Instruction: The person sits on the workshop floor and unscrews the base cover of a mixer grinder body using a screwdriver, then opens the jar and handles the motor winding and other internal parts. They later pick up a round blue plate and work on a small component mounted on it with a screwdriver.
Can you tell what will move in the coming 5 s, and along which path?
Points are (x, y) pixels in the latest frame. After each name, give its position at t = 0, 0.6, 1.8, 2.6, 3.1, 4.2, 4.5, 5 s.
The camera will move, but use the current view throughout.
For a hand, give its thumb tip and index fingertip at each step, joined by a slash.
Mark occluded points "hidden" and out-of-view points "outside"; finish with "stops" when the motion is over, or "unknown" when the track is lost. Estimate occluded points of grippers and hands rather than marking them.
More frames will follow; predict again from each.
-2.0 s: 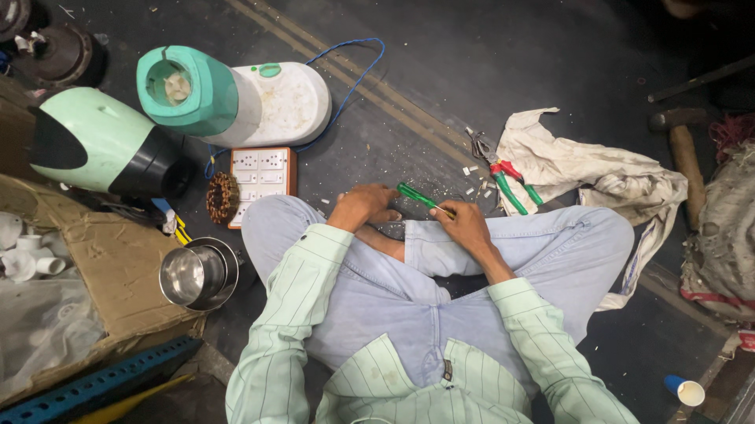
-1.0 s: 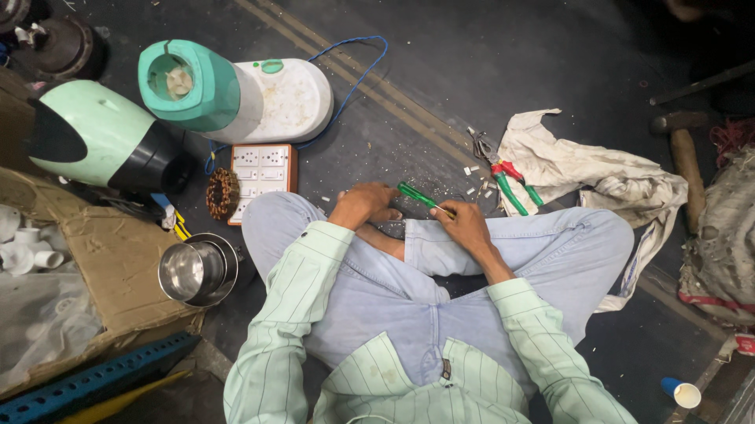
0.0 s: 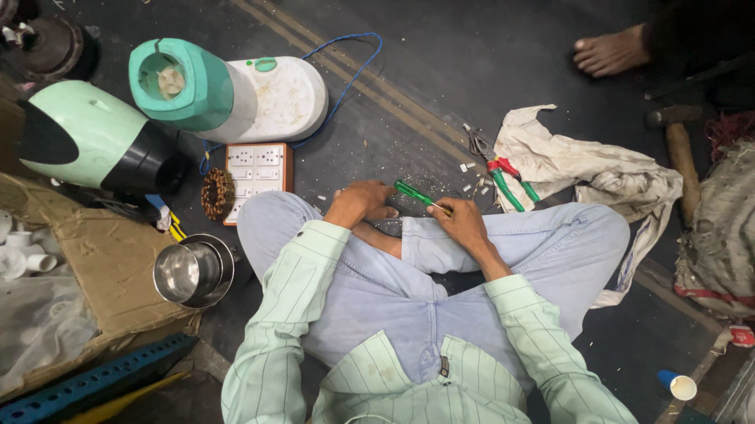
green-handled screwdriver: (428, 201) (428, 200) (425, 200) (439, 205) (448, 203) (461, 191) stops
left hand: (394, 215)/(394, 192) (394, 214)/(395, 190) (392, 192)/(400, 179) (420, 199)/(425, 186) (446, 248)/(452, 230) (423, 205)/(432, 195) (422, 205)/(431, 195) (381, 155)/(382, 142)
right hand: (428, 208)/(434, 206) (428, 207)/(434, 205) (427, 209)/(431, 205) (436, 213)/(441, 204) (456, 201)/(444, 188) (456, 189)/(453, 178) stops

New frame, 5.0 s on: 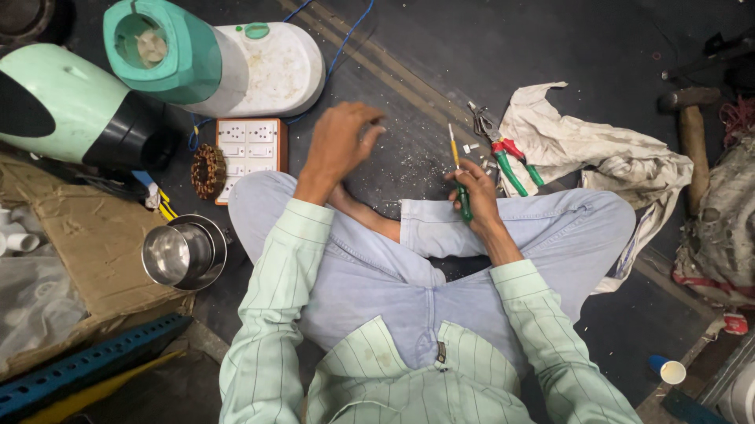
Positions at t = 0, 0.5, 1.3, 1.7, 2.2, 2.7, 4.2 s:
green-handled screwdriver: (459, 173) (455, 174) (458, 170) (436, 177) (421, 193) (420, 195) (429, 190)
small silver cylindrical capacitor: hidden hidden (400, 157) (386, 167) (383, 163) (382, 164) (381, 170)
left hand: (381, 132)/(382, 118) (354, 104)/(348, 88) (401, 120)/(398, 123) (393, 151)/(389, 141) (380, 146)/(385, 136) (378, 148)/(385, 140) (375, 153)/(383, 145)
right hand: (456, 170)/(456, 155) (452, 172)/(451, 160) (452, 167)/(454, 152) (436, 198)/(438, 177) (425, 208)/(426, 195) (425, 210)/(425, 196) (441, 205)/(441, 185)

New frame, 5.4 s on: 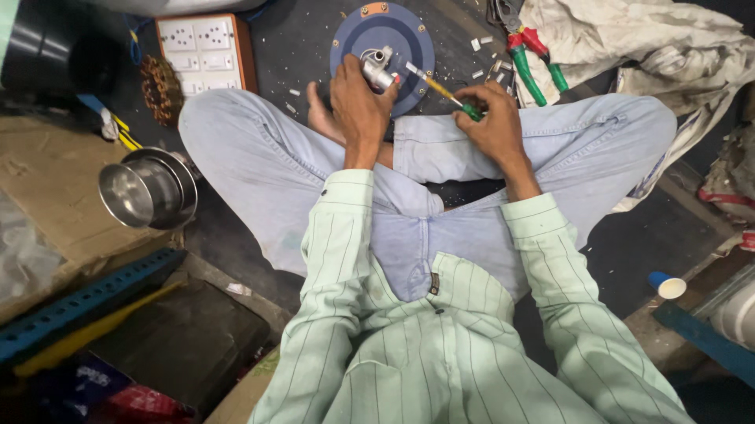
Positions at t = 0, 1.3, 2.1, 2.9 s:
green-handled screwdriver: (448, 95) (418, 58) (461, 51) (448, 68)
round blue plate (fan motor housing): (382, 57) (382, 57) (396, 73) (395, 66)
small silver cylindrical capacitor: (377, 75) (405, 84) (438, 78) (431, 99)
left hand: (397, 86)/(364, 69) (410, 92)/(404, 70) (403, 70)/(414, 65) (400, 58)/(393, 42)
right hand: (453, 114)/(456, 93) (404, 87)/(410, 62) (437, 78)/(439, 64) (429, 101)/(435, 87)

